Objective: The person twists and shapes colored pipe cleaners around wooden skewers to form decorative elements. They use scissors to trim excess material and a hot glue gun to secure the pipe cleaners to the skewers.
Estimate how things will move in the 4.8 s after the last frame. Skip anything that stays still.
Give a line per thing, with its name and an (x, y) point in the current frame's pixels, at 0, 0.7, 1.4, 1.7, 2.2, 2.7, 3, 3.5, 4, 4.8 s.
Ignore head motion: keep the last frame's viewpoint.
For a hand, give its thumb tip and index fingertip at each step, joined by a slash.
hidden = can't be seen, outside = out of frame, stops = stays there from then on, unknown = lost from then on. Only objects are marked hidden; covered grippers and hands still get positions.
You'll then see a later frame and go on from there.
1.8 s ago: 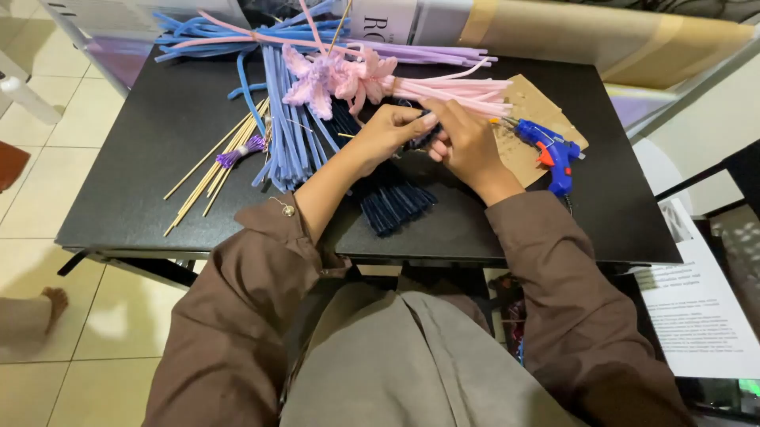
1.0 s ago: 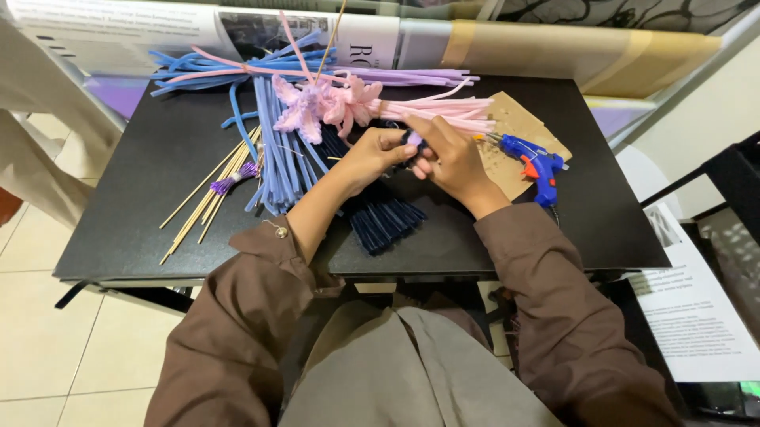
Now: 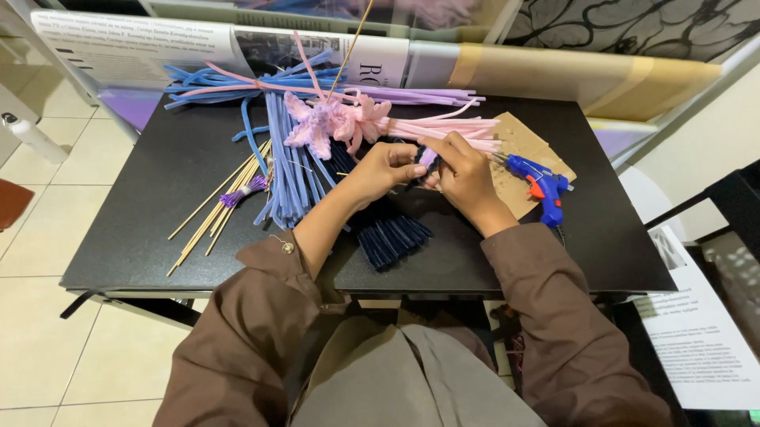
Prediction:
navy and lilac petal: (425, 159) (427, 151) (446, 138) (448, 137) (418, 160) (418, 160) (418, 160) (421, 163) (415, 137) (417, 164)
bunch of navy and lilac petals: hidden hidden (408, 160) (408, 160) (408, 160) (408, 160) (408, 160) (411, 156) (406, 138) (398, 156)
left hand: (437, 170)/(438, 167) (432, 171)/(426, 167) (408, 146)/(410, 138) (393, 170)/(394, 146) (387, 145)/(396, 125) (386, 124)/(390, 119) (375, 127)/(386, 127) (395, 161)/(406, 142) (393, 158)/(400, 136) (366, 127)/(380, 123)
right hand: (440, 150)/(418, 144) (435, 150)/(419, 131) (460, 138)/(449, 124) (463, 141)/(444, 120) (460, 146)/(448, 113) (450, 142)/(439, 124) (447, 142)/(438, 127) (430, 162)/(422, 142) (436, 152)/(427, 127) (424, 162)/(416, 155)

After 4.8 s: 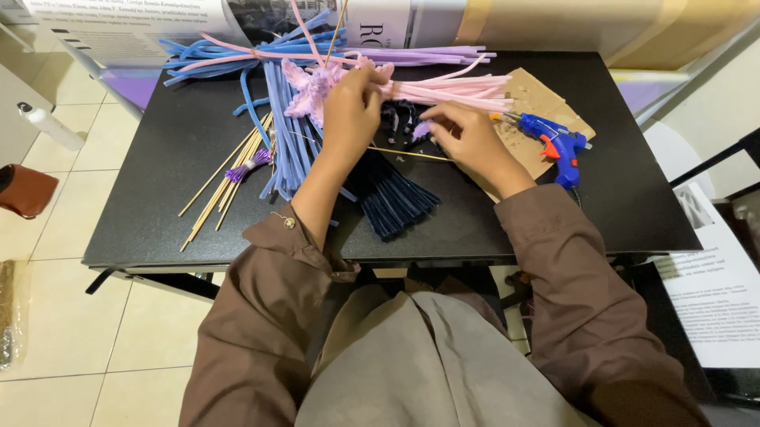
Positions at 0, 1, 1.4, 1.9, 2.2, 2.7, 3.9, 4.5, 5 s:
lilac pipe cleaner: hidden hidden hidden hidden (399, 43) (393, 112) (427, 147) (421, 154) (419, 155)
left hand: (368, 93)/(382, 87) (400, 128)/(407, 122) (403, 136)/(415, 130) (391, 108)/(399, 107) (398, 93)/(397, 71) (375, 70)/(399, 70) (429, 130)/(444, 145) (430, 133)/(428, 153) (435, 118)/(424, 124)
right hand: (430, 127)/(422, 120) (439, 114)/(438, 106) (433, 54)/(419, 47) (427, 47)/(423, 53) (450, 45)/(461, 62) (465, 139)/(441, 118) (449, 108)/(451, 69) (447, 114)/(452, 111) (436, 122)/(443, 105)

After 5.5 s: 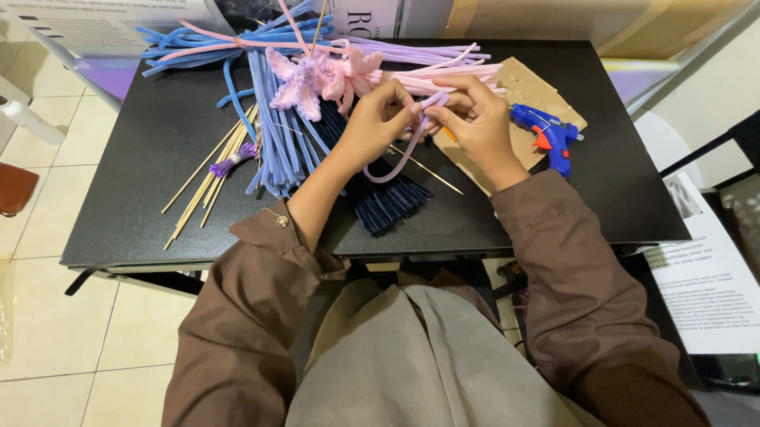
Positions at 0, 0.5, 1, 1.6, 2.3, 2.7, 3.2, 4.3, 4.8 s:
lilac pipe cleaner: (406, 146) (402, 147) (395, 143) (394, 143) (406, 185) (419, 134) (391, 94) stops
left hand: (420, 105)/(409, 114) (424, 112)/(419, 114) (422, 112)/(416, 114) (422, 113)/(414, 116) (428, 131)/(433, 142) (403, 88)/(399, 94) (349, 55)/(350, 68) (364, 62)/(358, 74) (358, 59)/(352, 71)
right hand: (426, 111)/(432, 84) (426, 111)/(434, 94) (427, 106)/(432, 87) (437, 99)/(434, 82) (432, 121)/(432, 123) (428, 110)/(424, 86) (409, 130)/(418, 114) (408, 122)/(416, 112) (409, 118)/(409, 115)

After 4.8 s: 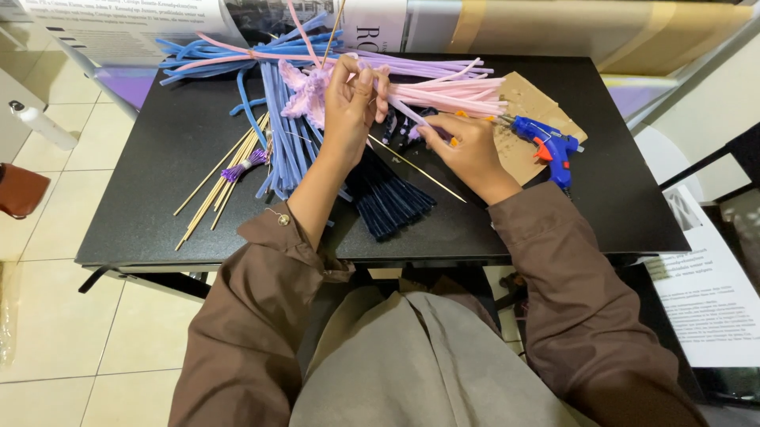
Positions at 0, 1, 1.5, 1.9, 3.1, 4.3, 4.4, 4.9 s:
lilac pipe cleaner: (400, 107) (395, 101) (386, 98) (386, 98) (391, 108) (421, 126) (423, 127) (426, 131)
left hand: (371, 72)/(365, 82) (352, 62)/(347, 75) (327, 54)/(327, 66) (338, 57)/(337, 66) (363, 67)/(361, 72) (425, 115)/(420, 110) (425, 116)/(421, 112) (425, 124)/(429, 116)
right hand: (418, 128)/(418, 125) (421, 129)/(414, 101) (417, 138)/(416, 108) (421, 131)/(419, 132) (417, 145)/(414, 126) (426, 121)/(425, 122) (424, 123)/(423, 126) (423, 129)/(431, 130)

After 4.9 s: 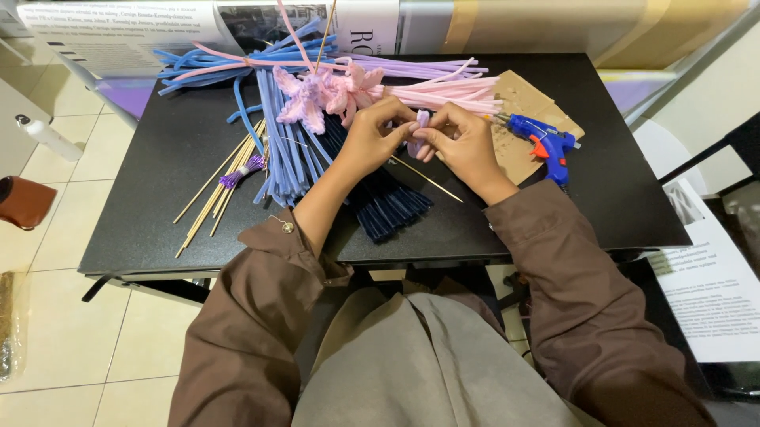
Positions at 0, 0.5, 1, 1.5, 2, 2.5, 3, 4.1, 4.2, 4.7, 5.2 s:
lilac pipe cleaner: (419, 132) (421, 132) (414, 135) (414, 147) (402, 119) (403, 120) (401, 120) (399, 122) (399, 121) (400, 117) (405, 104)
left hand: (419, 125)/(421, 117) (425, 128)/(425, 125) (420, 119)/(418, 121) (426, 136)/(425, 129) (407, 96)/(410, 95) (407, 100)/(408, 101) (397, 98)/(399, 100) (395, 95)/(401, 102) (395, 95)/(400, 102) (395, 92)/(399, 94) (405, 100)/(408, 93)
right hand: (416, 130)/(424, 130) (419, 132)/(422, 132) (415, 129)/(420, 98) (424, 117)/(424, 119) (395, 147)/(412, 141) (403, 140)/(416, 148) (402, 136)/(410, 149) (396, 145)/(418, 156) (401, 144)/(420, 159) (403, 138)/(419, 159) (412, 124)/(412, 138)

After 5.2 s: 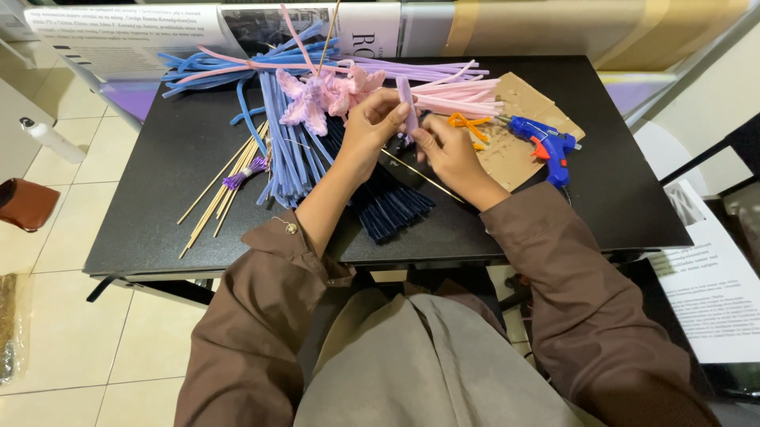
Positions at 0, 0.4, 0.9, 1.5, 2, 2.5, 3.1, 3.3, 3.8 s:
lilac pipe cleaner: (407, 107) (416, 110) (417, 119) (417, 121) (437, 115) (428, 110) (434, 101) (438, 101) (445, 104)
left hand: (408, 103)/(410, 96) (424, 116)/(417, 107) (416, 110)/(413, 96) (413, 113)/(413, 107) (402, 103)/(401, 94) (416, 118)/(416, 114) (429, 130)/(426, 114) (429, 126)/(428, 114) (426, 130)/(426, 126)
right hand: (415, 126)/(414, 140) (415, 133)/(422, 130) (420, 134)/(419, 126) (418, 135)/(420, 132) (432, 118)/(437, 113) (423, 122)/(421, 113) (434, 113)/(431, 111) (436, 114)/(435, 112) (433, 114)/(432, 117)

